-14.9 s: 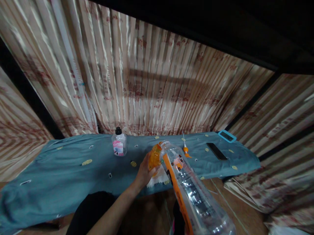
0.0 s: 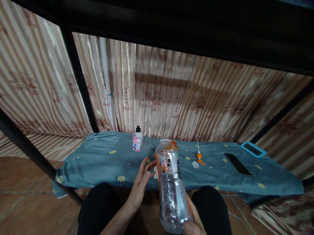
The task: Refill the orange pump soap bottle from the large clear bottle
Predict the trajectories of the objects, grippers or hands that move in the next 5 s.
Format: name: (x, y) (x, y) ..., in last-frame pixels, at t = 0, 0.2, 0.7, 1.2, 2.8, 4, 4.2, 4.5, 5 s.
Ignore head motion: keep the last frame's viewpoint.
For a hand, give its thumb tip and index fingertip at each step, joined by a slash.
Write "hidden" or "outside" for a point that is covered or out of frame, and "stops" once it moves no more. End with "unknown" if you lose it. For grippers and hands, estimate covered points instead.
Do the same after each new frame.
large clear bottle with orange label: (171, 186) (159, 184) (143, 177) (142, 161) (137, 155) stops
orange soap bottle: (173, 146) (173, 146) (173, 146) (173, 146) (173, 146) (171, 153) stops
orange pump head with tube: (199, 156) (199, 156) (199, 156) (199, 156) (203, 154) (225, 132) (189, 136) (177, 142) (177, 141)
left hand: (148, 170)/(148, 157) (152, 180)/(146, 157) (150, 179)/(134, 156) (149, 165)/(134, 147) (147, 181)/(128, 162) (173, 162)/(167, 148) stops
right hand: (187, 223)/(174, 187) (163, 224)/(162, 180) (136, 212)/(146, 179) (145, 192)/(155, 172) (200, 153)/(202, 155) (225, 137)/(223, 139) (190, 135)/(193, 140) (175, 141)/(179, 142) unknown

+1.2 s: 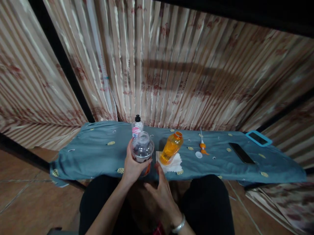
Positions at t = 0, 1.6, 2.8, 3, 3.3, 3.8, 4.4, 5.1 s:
large clear bottle with orange label: (143, 153) (136, 146) stops
orange pump head with tube: (203, 146) (208, 143) (255, 121) (199, 126) (183, 132) (182, 131) stops
left hand: (151, 157)/(133, 138) (149, 173)/(127, 154) (177, 152)/(170, 138) (176, 153)/(170, 139) (176, 153)/(170, 138) (176, 153)/(170, 138) (177, 152)/(171, 138) (176, 152)/(172, 140)
right hand: (146, 183)/(156, 163) (204, 142)/(205, 144) (257, 128)/(248, 131) (200, 125)/(203, 130) (181, 131)/(184, 133) unknown

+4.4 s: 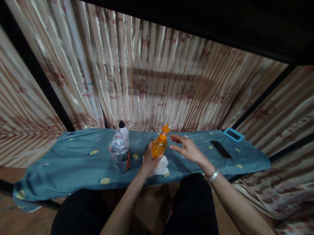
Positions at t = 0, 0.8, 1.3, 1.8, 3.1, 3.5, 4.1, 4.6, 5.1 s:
right hand: (169, 147)/(168, 137) (156, 141)/(159, 136) (156, 143)/(160, 133) (157, 143)/(159, 133) (156, 141)/(160, 134) (156, 141)/(160, 136) (156, 140)/(160, 134) (156, 139)/(158, 137) (158, 141)/(162, 134)

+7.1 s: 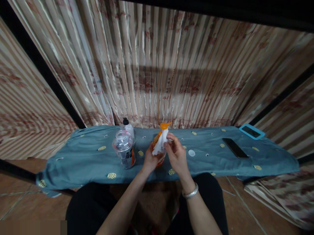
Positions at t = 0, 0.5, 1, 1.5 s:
right hand: (165, 143)/(165, 137) (154, 135)/(159, 134) (157, 134)/(160, 132) (157, 141)/(162, 135)

